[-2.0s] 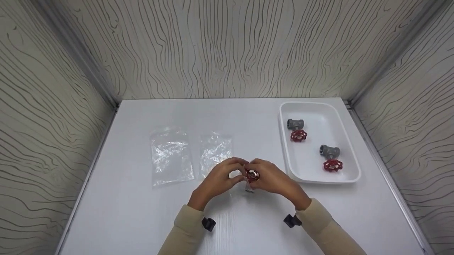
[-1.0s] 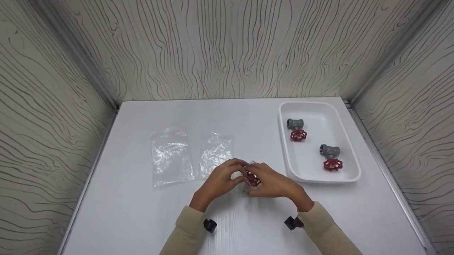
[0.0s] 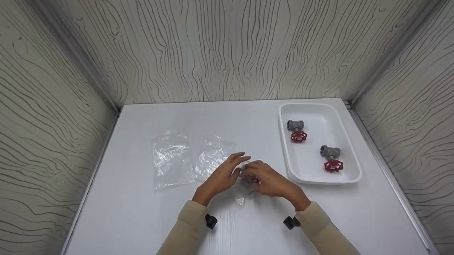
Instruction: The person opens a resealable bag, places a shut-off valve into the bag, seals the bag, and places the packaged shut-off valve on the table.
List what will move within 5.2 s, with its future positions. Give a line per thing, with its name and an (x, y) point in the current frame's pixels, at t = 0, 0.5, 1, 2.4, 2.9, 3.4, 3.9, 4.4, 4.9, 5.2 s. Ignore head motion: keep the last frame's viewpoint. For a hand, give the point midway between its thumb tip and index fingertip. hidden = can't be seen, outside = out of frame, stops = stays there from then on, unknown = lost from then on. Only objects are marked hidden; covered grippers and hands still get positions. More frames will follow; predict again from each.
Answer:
clear resealable bag with red strip: (243, 184) (242, 184) (241, 183) (242, 173) (247, 168) (250, 174) (251, 173) (250, 172) stops
clear resealable plastic bag: (214, 160) (214, 160) (214, 160) (216, 180) (213, 176) stops
left hand: (251, 170) (247, 173) (241, 172) (236, 167) (238, 167) (241, 173) (241, 173) (242, 173) (241, 168) (241, 165)
right hand: (255, 186) (252, 186) (254, 188) (263, 166) (267, 167) (271, 172) (271, 170) (259, 174) (251, 168) (249, 166)

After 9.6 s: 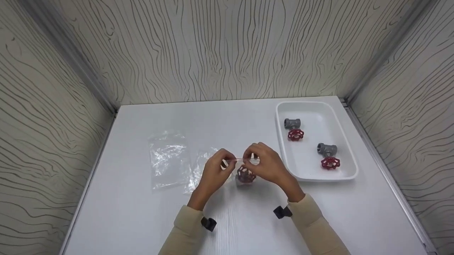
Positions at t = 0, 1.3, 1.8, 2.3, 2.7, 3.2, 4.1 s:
right hand: (249, 167) (252, 167) (256, 167) (256, 167) (258, 167) (261, 166) (263, 165)

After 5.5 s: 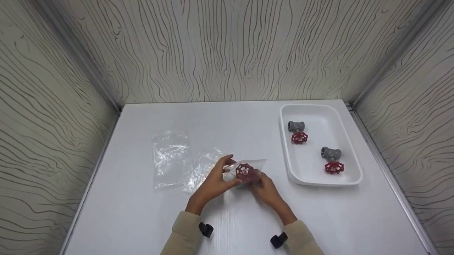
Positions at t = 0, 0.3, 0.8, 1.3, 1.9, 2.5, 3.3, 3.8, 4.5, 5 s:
metal shut-off valve with red handwheel: (245, 174) (244, 175) (245, 175) (248, 172) (255, 162) (257, 158) stops
clear resealable bag with red strip: (246, 171) (246, 172) (246, 171) (249, 166) (256, 155) (257, 152) stops
left hand: (243, 174) (242, 184) (243, 181) (246, 180) (256, 174) (258, 169) (260, 166) (261, 167) (256, 166) (252, 170)
right hand: (255, 182) (255, 183) (255, 183) (254, 180) (263, 172) (267, 168) (270, 165) (272, 166) (273, 167) (275, 168)

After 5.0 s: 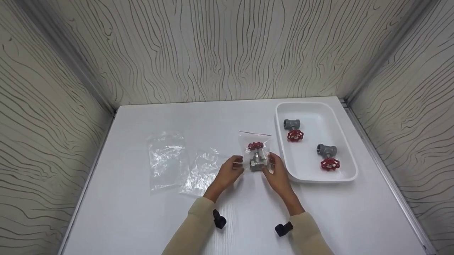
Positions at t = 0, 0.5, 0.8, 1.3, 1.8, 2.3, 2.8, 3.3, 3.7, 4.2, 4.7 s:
clear resealable plastic bag: (204, 173) (204, 173) (210, 175) (209, 175) (212, 176) (214, 179) (216, 179) (218, 176) (221, 174) (225, 167) (228, 166)
left hand: (248, 168) (237, 168) (223, 170) (205, 172) (202, 171) (204, 172) (206, 172) (211, 172) (214, 169) (218, 165) (219, 165)
right hand: (272, 166) (268, 169) (256, 174) (241, 183) (238, 182) (237, 183) (238, 184) (239, 181) (242, 174) (248, 169) (249, 166)

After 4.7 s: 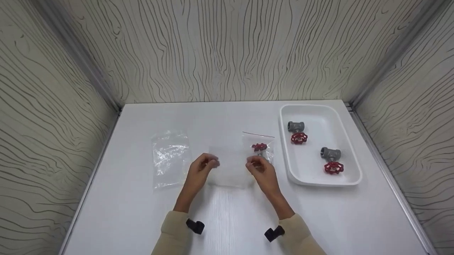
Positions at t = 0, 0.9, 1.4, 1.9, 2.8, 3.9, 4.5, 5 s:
clear resealable plastic bag: (231, 166) (236, 164) (237, 156) (235, 156) (232, 156) (237, 161) stops
left hand: (222, 166) (225, 164) (239, 161) (241, 161) (245, 170) (236, 169) (231, 167) (237, 171)
right hand: (252, 167) (256, 167) (247, 173) (246, 180) (246, 169) (251, 170) stops

